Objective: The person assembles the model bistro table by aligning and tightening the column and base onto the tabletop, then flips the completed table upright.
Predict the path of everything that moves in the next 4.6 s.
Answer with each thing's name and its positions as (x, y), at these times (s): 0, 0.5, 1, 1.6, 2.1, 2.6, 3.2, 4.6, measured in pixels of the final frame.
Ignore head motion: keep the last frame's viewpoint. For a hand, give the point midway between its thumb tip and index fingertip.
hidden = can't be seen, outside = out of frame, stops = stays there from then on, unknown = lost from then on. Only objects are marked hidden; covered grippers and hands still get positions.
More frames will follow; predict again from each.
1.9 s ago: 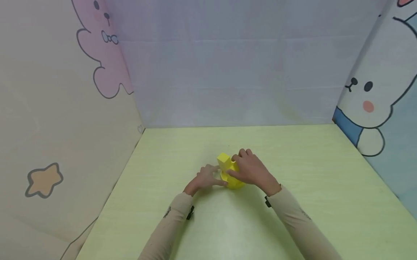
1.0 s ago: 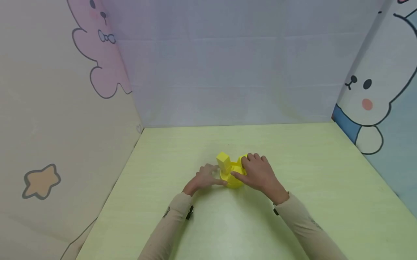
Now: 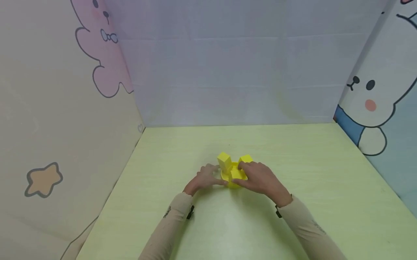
yellow block table leg: (237, 176) (233, 176) (228, 176) (230, 172) (231, 171) (235, 170) (238, 172) (234, 177)
right hand: (236, 178) (236, 178) (230, 175) (233, 171) (232, 169) (238, 169) (239, 172) (234, 178)

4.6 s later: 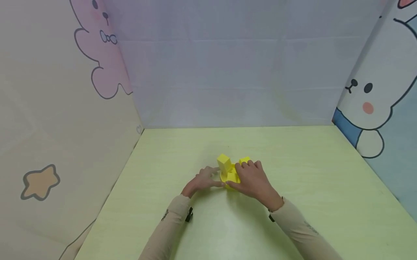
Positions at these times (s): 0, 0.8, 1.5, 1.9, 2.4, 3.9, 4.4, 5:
yellow round model tabletop: (233, 180) (233, 180) (233, 180) (233, 180) (234, 178) (239, 176) stops
yellow block table leg: (233, 178) (232, 179) (232, 181) (232, 181) (232, 181) (236, 161) (236, 151) (237, 158)
right hand: (233, 180) (233, 181) (252, 176) (245, 181) (241, 181) (247, 177) (257, 173) (251, 176)

